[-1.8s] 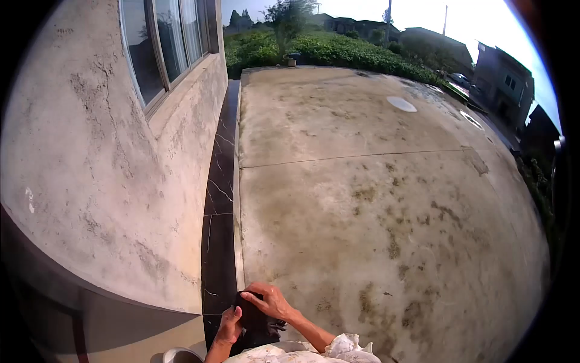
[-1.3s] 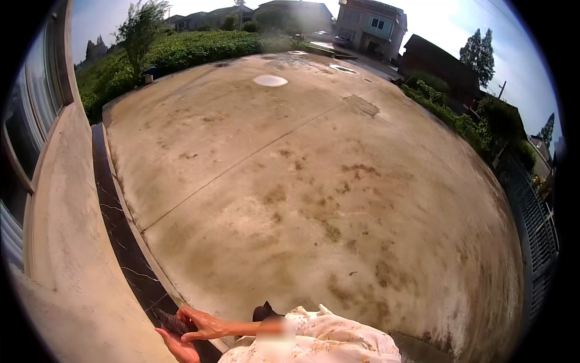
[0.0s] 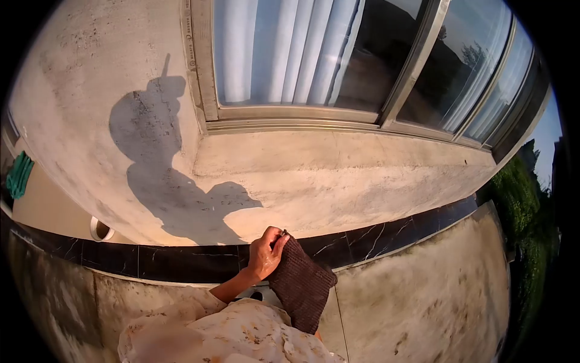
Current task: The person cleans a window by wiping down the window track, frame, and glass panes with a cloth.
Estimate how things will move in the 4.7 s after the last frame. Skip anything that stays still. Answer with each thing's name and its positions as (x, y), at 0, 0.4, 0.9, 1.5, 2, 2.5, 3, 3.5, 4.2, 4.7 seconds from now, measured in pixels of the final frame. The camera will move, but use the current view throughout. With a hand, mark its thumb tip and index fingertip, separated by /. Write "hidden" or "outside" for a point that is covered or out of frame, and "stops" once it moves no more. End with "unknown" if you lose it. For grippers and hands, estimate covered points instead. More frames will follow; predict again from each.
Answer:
dark brown cloth: (302, 281) (315, 242) (221, 174) (255, 130) (346, 131) (365, 131) (386, 140) (423, 146) (429, 144) (445, 146)
left hand: (287, 238)/(279, 232) (314, 246)/(312, 236) (235, 157)/(225, 149) (272, 124)/(266, 119) (357, 130)/(350, 127) (369, 129)/(366, 120) (397, 137)/(392, 126) (430, 146)/(427, 136) (429, 141)/(428, 132) (446, 144)/(444, 136)
right hand: (296, 289)/(300, 272) (321, 255)/(326, 228) (368, 229)/(362, 223) (363, 249)/(362, 245) (381, 260)/(378, 258) (414, 249)/(411, 248) (446, 255)/(444, 254) (452, 253)/(450, 253) (468, 236)/(466, 237) (484, 238)/(483, 239)

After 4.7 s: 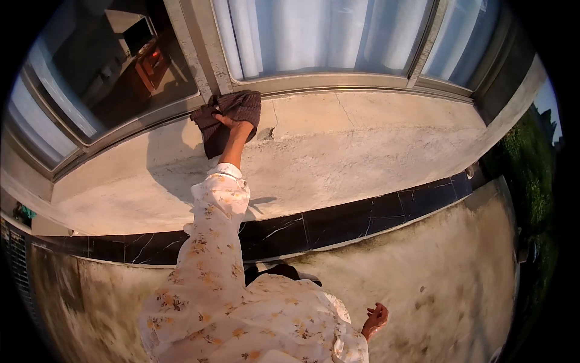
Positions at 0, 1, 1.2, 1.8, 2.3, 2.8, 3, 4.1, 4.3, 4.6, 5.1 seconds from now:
dark brown cloth: (228, 115) (229, 108) (226, 122) (236, 117) (231, 119) (256, 117) (297, 108) (362, 101) (385, 95) (412, 105) (402, 94)
left hand: (211, 113)/(235, 95) (217, 90)/(219, 93) (220, 101)/(224, 98) (227, 105)/(220, 102) (249, 109)/(249, 112) (273, 97)/(275, 104) (317, 98)/(315, 99) (383, 101)/(382, 105) (400, 98)/(401, 96) (417, 119)/(415, 113) (393, 70)/(394, 70)
right hand: (379, 304)/(376, 304) (454, 237)/(450, 239) (445, 222)/(441, 225) (399, 189)/(395, 192) (378, 192)/(375, 195) (374, 196)/(371, 198) (373, 200)/(371, 201) (412, 161)/(407, 164) (433, 126)/(427, 124) (425, 101)/(414, 96) (401, 87)/(402, 83)

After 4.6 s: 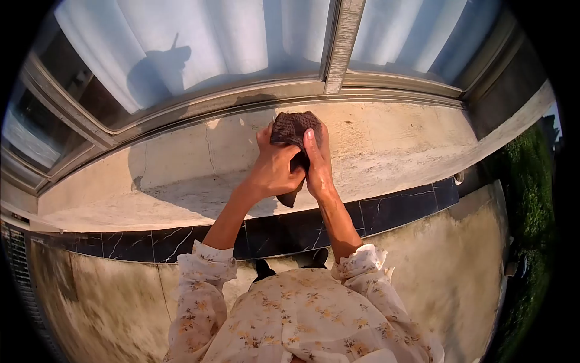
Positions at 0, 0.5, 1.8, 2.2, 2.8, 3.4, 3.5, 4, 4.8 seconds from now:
dark brown cloth: (294, 138) (293, 113) (406, 112) (388, 110) (466, 111) (435, 89) (457, 90) (439, 95) (416, 106)
left hand: (299, 163)/(301, 151) (276, 77)/(282, 75) (315, 104)/(328, 88) (322, 101)/(330, 84) (324, 105)/(334, 83) (322, 106)/(331, 81) (322, 105)/(330, 81) (319, 106)/(331, 82) (312, 108)/(327, 84)
right hand: (316, 131)/(309, 118) (293, 103)/(294, 96) (415, 101)/(411, 99) (391, 105)/(387, 103) (471, 95)/(471, 95) (443, 77)/(441, 82) (466, 81)/(464, 84) (437, 95)/(437, 96) (414, 88)/(414, 91)

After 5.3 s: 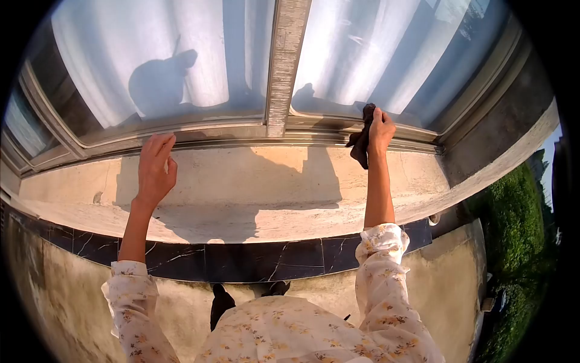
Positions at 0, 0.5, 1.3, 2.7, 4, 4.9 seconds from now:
dark brown cloth: (362, 138) (289, 165) (94, 178) (84, 170) (43, 181) (38, 185)
left hand: (170, 159)/(179, 139) (114, 154)/(115, 139) (75, 164)/(80, 155) (49, 173)/(47, 161) (33, 239)/(32, 234) (25, 225)/(26, 222)
right hand: (371, 110)/(366, 113) (294, 123)/(297, 127) (92, 158)/(96, 155) (79, 160)/(83, 164) (39, 168)/(39, 169) (35, 172)/(36, 170)

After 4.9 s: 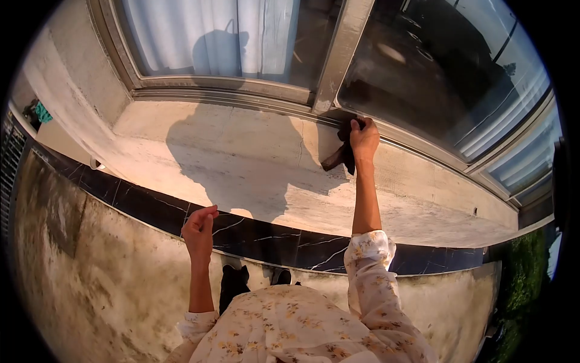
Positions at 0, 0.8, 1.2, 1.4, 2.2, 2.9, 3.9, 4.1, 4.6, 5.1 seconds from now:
dark brown cloth: (344, 148) (297, 129) (290, 135) (263, 125) (202, 119) (288, 139) (181, 113) (154, 114) (293, 108) (260, 97)
left hand: (209, 216)/(213, 209) (131, 113)/(133, 106) (144, 93)/(148, 86) (147, 91)/(148, 88) (152, 92)/(147, 91) (143, 91)/(144, 91) (140, 91)/(144, 89) (139, 91)/(144, 88) (140, 99)/(142, 89) (136, 98)/(142, 89)
right hand: (352, 121)/(356, 120) (311, 103)/(317, 108) (280, 110)/(283, 112) (272, 105)/(279, 105) (190, 101)/(198, 96) (281, 108)/(285, 112) (178, 91)/(180, 92) (147, 95)/(149, 96) (297, 86)/(303, 89) (254, 92)/(260, 94)

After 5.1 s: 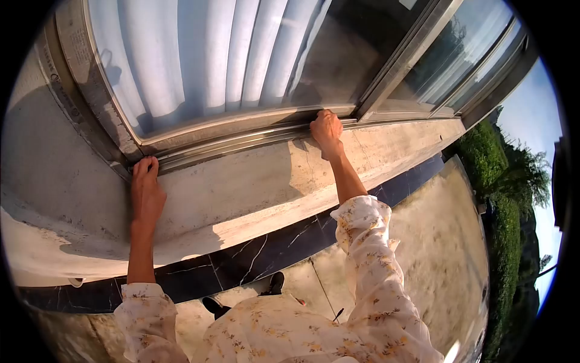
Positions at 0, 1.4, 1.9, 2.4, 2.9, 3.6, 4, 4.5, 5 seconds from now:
dark brown cloth: (324, 123) (116, 114) (184, 239) (248, 261) (234, 285) (217, 313) (139, 206) (146, 176) (227, 150)
left hand: (152, 178)/(155, 160) (172, 282)/(161, 271) (149, 249)/(153, 222) (201, 227)/(199, 201) unknown
right hand: (317, 119)/(319, 118) (114, 94)/(110, 82) (168, 211)/(163, 207) (238, 242)/(243, 239) unknown

